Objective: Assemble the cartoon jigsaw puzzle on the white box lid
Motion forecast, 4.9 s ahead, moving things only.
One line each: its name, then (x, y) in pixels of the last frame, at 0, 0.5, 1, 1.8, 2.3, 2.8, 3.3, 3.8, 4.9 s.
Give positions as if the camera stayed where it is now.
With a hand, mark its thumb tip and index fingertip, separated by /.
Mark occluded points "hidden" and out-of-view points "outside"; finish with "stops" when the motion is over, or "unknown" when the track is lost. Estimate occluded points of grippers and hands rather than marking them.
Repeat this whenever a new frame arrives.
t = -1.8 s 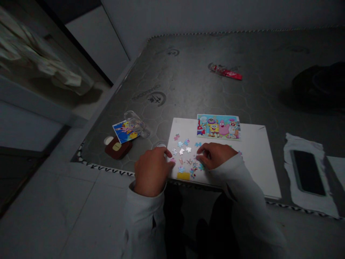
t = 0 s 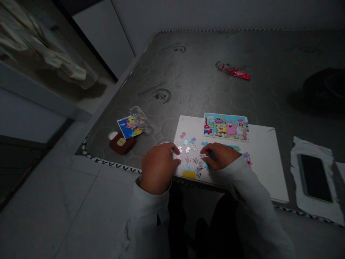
light blue jigsaw piece: (203, 156) (205, 155) (205, 155) (205, 155) (204, 155) (203, 155) (204, 155) (204, 154) (203, 147)
left hand: (177, 160)/(178, 155) (176, 156)/(177, 153) (174, 155)/(175, 152) (176, 154)/(176, 152) (177, 154)/(176, 152) (177, 153)/(177, 152) (177, 153)/(177, 152) (177, 153)/(177, 152) (200, 147)/(199, 148)
right hand: (205, 158)/(201, 154) (207, 157)/(204, 153) (207, 156)/(205, 156) (207, 156)/(203, 153) (206, 157)/(202, 154) (206, 158)/(202, 151) (205, 158)/(203, 153) (205, 156)/(202, 153) (203, 144)/(202, 144)

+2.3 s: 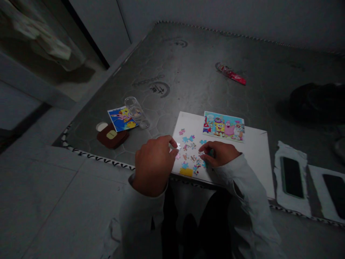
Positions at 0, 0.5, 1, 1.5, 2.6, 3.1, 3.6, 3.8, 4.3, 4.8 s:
light blue jigsaw piece: (201, 153) (200, 153) (201, 153) (201, 153) (203, 145) stops
left hand: (175, 151)/(174, 149) (176, 150)/(175, 149) (176, 150)/(175, 149) (176, 150)/(175, 149) (200, 145)/(199, 146) (199, 143)/(198, 144) (200, 143)/(199, 143) (200, 147)/(196, 143) (190, 141)/(190, 142) (187, 139)/(186, 140)
right hand: (203, 155)/(199, 152) (203, 156)/(199, 150) (202, 156)/(201, 151) (202, 155)/(199, 152) (204, 142)/(203, 142) (206, 142)/(202, 142) (206, 141)/(202, 141) (206, 143)/(203, 142) (204, 151)/(202, 150) (206, 145)/(204, 142)

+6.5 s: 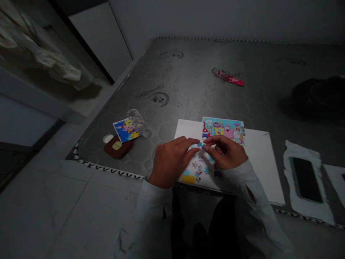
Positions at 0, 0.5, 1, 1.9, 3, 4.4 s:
left hand: (199, 149)/(199, 143) (186, 148)/(185, 147) (185, 156)/(182, 154) (186, 155)/(184, 157) (192, 144)/(197, 142) (197, 149)/(197, 148)
right hand: (203, 146)/(202, 142) (208, 148)/(204, 147) (203, 150)/(201, 150) (199, 151)/(197, 151) (199, 148)/(198, 150) (199, 151)/(199, 152)

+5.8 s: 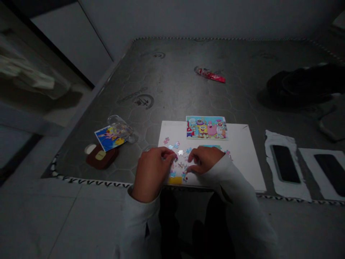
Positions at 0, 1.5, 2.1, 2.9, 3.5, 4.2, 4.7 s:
pink and white jigsaw piece: hidden (191, 157) (189, 159) (222, 157) (239, 173) (231, 168) (232, 166)
left hand: (173, 155)/(174, 157) (174, 158)/(169, 160) (173, 155)/(168, 158) (214, 163)/(211, 162) (235, 175)/(230, 162) (233, 174)/(227, 158) (233, 174)/(227, 158)
right hand: (189, 169)/(190, 162) (191, 160)/(191, 154) (189, 162)/(188, 158) (226, 158)/(225, 156) (242, 172)/(241, 172) (236, 167)/(234, 165) (234, 166)/(231, 164)

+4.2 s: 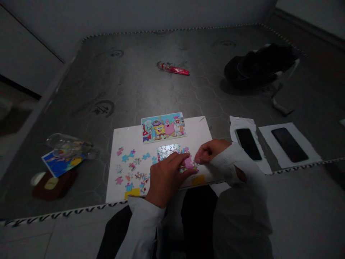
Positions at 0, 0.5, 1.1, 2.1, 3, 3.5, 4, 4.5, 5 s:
pink and white jigsaw piece: (195, 163) (195, 162) (196, 161) (198, 160) (200, 156) (196, 153) (180, 154) (157, 165) hidden
left hand: (195, 170)/(189, 155) (195, 171)/(188, 155) (196, 170)/(189, 155) (197, 170)/(190, 157) (198, 169)/(190, 155) (194, 166)/(190, 166) (179, 159)/(176, 156) (153, 165)/(154, 169) (141, 167)/(141, 171)
right hand: (199, 161)/(197, 160) (197, 161)/(195, 160) (199, 162)/(198, 161) (200, 162)/(199, 158) (202, 157)/(199, 156) (199, 150)/(197, 151) (183, 150)/(185, 149) (162, 161)/(162, 160) (168, 155)/(171, 154)

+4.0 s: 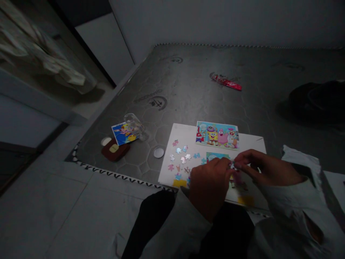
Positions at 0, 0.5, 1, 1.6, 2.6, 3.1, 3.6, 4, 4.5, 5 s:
pink and white jigsaw piece: (232, 165) (208, 167) hidden hidden hidden hidden hidden hidden hidden hidden
left hand: (234, 170)/(229, 166) (206, 166)/(204, 170) (192, 163)/(189, 167) (192, 162)/(188, 167) (172, 167)/(174, 165) (168, 155)/(170, 153) (174, 155)/(172, 155) (174, 152)/(173, 149) (164, 154)/(163, 151) (168, 169)/(168, 163)
right hand: (238, 163)/(236, 162) (213, 166)/(213, 164) (218, 162)/(220, 162) (219, 162)/(220, 162) stops

